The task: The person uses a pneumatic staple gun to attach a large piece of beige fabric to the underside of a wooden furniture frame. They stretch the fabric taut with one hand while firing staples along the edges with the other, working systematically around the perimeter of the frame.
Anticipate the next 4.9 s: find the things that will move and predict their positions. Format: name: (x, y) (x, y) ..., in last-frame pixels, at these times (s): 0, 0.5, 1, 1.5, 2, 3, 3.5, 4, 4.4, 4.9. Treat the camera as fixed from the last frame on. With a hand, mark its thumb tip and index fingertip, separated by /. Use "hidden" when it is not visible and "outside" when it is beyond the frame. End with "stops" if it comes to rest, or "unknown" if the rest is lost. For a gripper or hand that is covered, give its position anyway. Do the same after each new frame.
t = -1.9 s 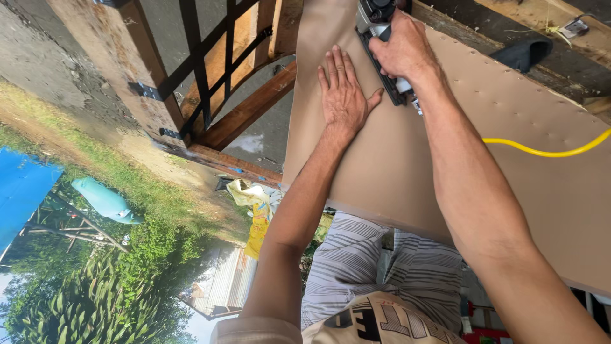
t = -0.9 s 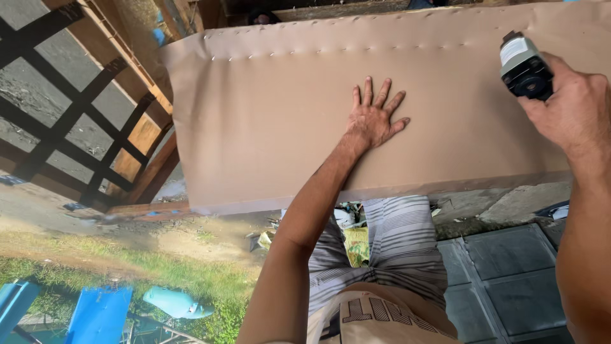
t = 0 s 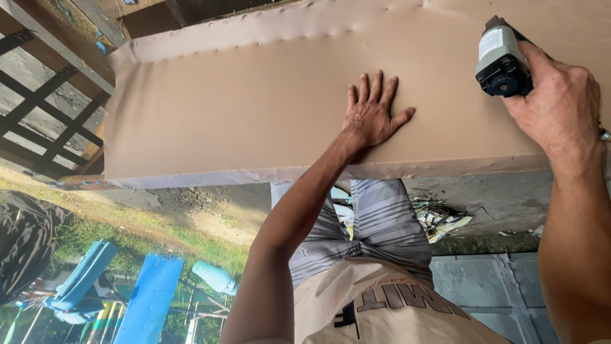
pneumatic staple gun: (502, 62) (507, 55) (518, 44) (519, 35) (480, 5) (464, 6) outside outside outside hidden
large beige fabric: (372, 96) (371, 91) (376, 102) (378, 90) (387, 77) stops
left hand: (411, 106)/(390, 71) (396, 68)/(361, 46) (418, 67)/(390, 38) (431, 59)/(410, 28) (429, 40)/(401, 11) (415, 48)/(406, 23) (530, 49)/(525, 67) (596, 66)/(562, 81) outside/(606, 81) outside
right hand: (501, 80)/(522, 46) (504, 75)/(531, 36) (513, 66)/(539, 22) (523, 68)/(541, 20) outside outside outside outside outside unknown

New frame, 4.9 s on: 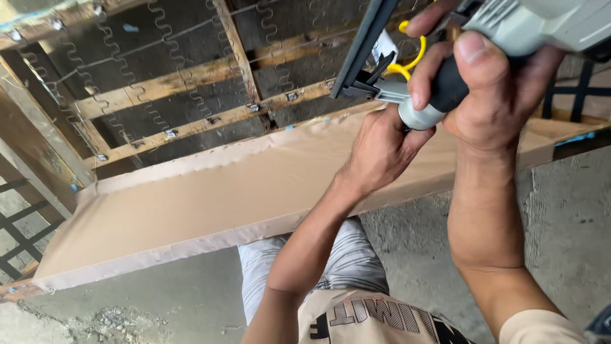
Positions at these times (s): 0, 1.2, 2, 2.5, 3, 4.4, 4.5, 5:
pneumatic staple gun: (458, 53) (520, 63) (470, 172) (461, 165) hidden (482, 141) (480, 132) (454, 89)
large beige fabric: (291, 182) (291, 182) (291, 182) (291, 182) (291, 182) (250, 124) (251, 121) (255, 98)
left hand: (433, 131)/(424, 122) (308, 142)/(297, 127) (312, 178)/(299, 165) (311, 174)/(306, 167) (350, 165)/(349, 158) (391, 90)/(387, 74) (398, 92)/(392, 73) (398, 86)/(394, 76)
right hand: (473, 45)/outside (537, 76)/(525, 59) (473, 193)/(462, 161) (460, 187)/(461, 166) outside (476, 153)/(486, 137) (469, 143)/(471, 131) (449, 91)/(448, 90)

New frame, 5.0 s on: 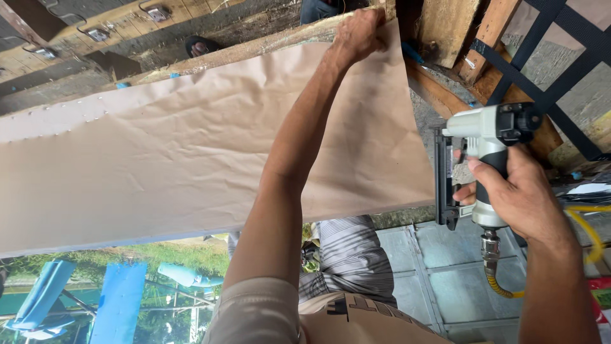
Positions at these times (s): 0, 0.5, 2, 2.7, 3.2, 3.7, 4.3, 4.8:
pneumatic staple gun: (482, 158) (438, 120) (407, 28) (406, 21) (405, 23) (388, 25) (354, 43) (297, 56)
large beige fabric: (134, 172) (108, 147) (127, 155) (125, 151) (115, 154) (108, 157) (40, 178) (29, 193)
left hand: (382, 47)/(379, 25) (386, 31)/(381, 20) (388, 6)/(373, 1) outside (355, 26)/(352, 19) (355, 15)/(346, 9) (245, 63)/(238, 56) (235, 30)/(228, 30)
right hand: (474, 163)/(471, 147) (428, 125)/(427, 114) (397, 27)/(404, 13) (394, 24)/(405, 4) (396, 23)/(405, 5) (380, 30)/(386, 17) (351, 52)/(354, 39) (292, 60)/(290, 52)

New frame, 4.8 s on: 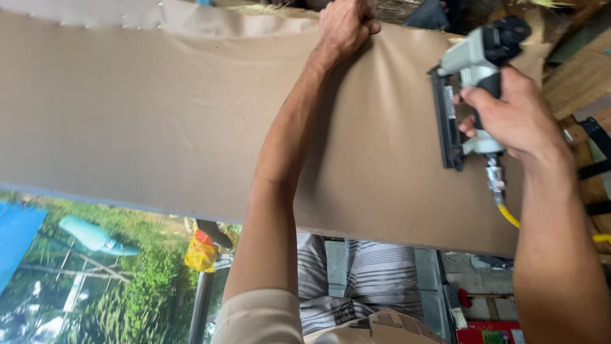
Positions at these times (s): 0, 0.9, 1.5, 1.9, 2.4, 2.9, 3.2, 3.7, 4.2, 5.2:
pneumatic staple gun: (473, 91) (591, 192) outside outside (551, 231) (581, 256) (551, 286) (496, 262) (520, 232) (522, 236)
large beige fabric: (172, 115) (199, 112) (229, 111) (224, 111) (198, 121) (232, 117) (231, 130) (223, 116) (213, 97) (258, 123)
left hand: (378, 22)/(369, 18) (488, 84)/(473, 56) (523, 66)/(517, 56) (557, 53)/(535, 45) (403, 76)/(408, 52) (389, 54)/(393, 45) (391, 46)/(395, 37) (416, 41)/(425, 30) (451, 33)/(445, 22) (324, 21)/(333, 10)
right hand: (467, 92)/(464, 82) (579, 199)/(589, 206) (594, 260)/(605, 251) (596, 262)/(603, 252) (541, 251)/(531, 250) (561, 270)/(558, 263) (534, 276)/(531, 266) (496, 284)/(491, 257) (520, 236)/(506, 220) (511, 240)/(502, 218)

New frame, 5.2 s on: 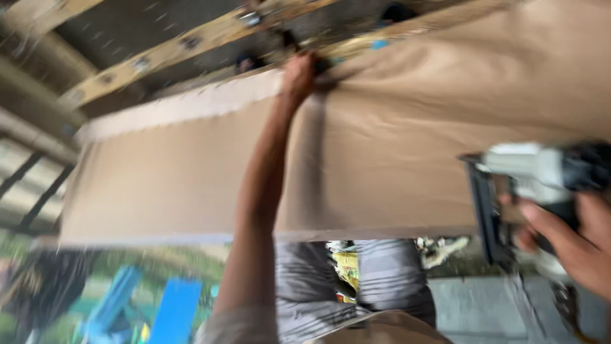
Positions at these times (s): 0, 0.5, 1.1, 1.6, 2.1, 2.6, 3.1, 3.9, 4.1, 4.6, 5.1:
pneumatic staple gun: (530, 196) (500, 179) (476, 152) (427, 114) (388, 84) (391, 87) (393, 92) (385, 85) (377, 78) (374, 75) (373, 73)
large beige fabric: (282, 158) (327, 147) (309, 156) (308, 168) (312, 181) (309, 181) (306, 173) (284, 159) (283, 159) (285, 165) (286, 167)
left hand: (310, 66)/(314, 55) (294, 54)/(291, 40) (400, 65)/(400, 55) (426, 72)/(426, 63) (427, 54)/(441, 52) (420, 67)/(427, 63) (409, 64)/(417, 63) (359, 59)/(359, 61) (359, 55)/(358, 58) (364, 61)/(361, 56) (362, 64)/(360, 57)
right hand: (514, 203)/(503, 182) (488, 201)/(502, 182) (468, 162)/(472, 153) (416, 119)/(423, 108) (384, 82)/(390, 72) (381, 88)/(396, 79) (383, 96)/(398, 86) (378, 87)/(388, 77) (368, 73)/(373, 60) (365, 68)/(370, 58) (364, 67)/(374, 56)

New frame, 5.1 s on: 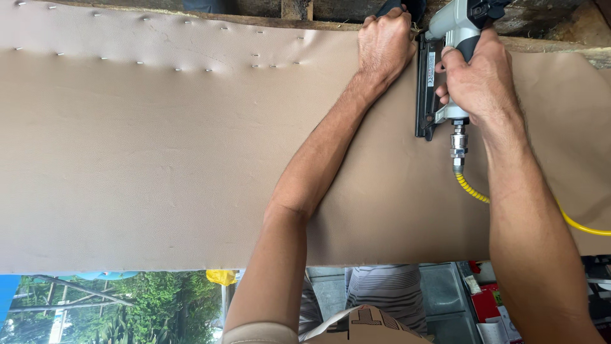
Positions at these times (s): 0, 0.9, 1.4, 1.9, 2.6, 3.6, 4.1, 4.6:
pneumatic staple gun: (452, 59) (443, 60) (437, 57) (431, 55) (422, 52) (409, 43) (400, 47) (497, 87)
large beige fabric: (277, 148) (280, 141) (282, 145) (290, 137) (285, 141) (286, 133) (284, 127) (293, 117)
left hand: (401, 36)/(402, 27) (381, 24)/(375, 24) (381, 31)/(375, 34) (372, 28)/(355, 31) (369, 27)/(354, 26) (355, 4)/outside outside outside
right hand: (446, 50)/(457, 37) (439, 49)/(445, 45) (432, 48)/(439, 40) (425, 49)/(432, 42) (415, 44)/(422, 36) (403, 40)/(410, 21) (396, 43)/(400, 23) (488, 91)/(496, 74)

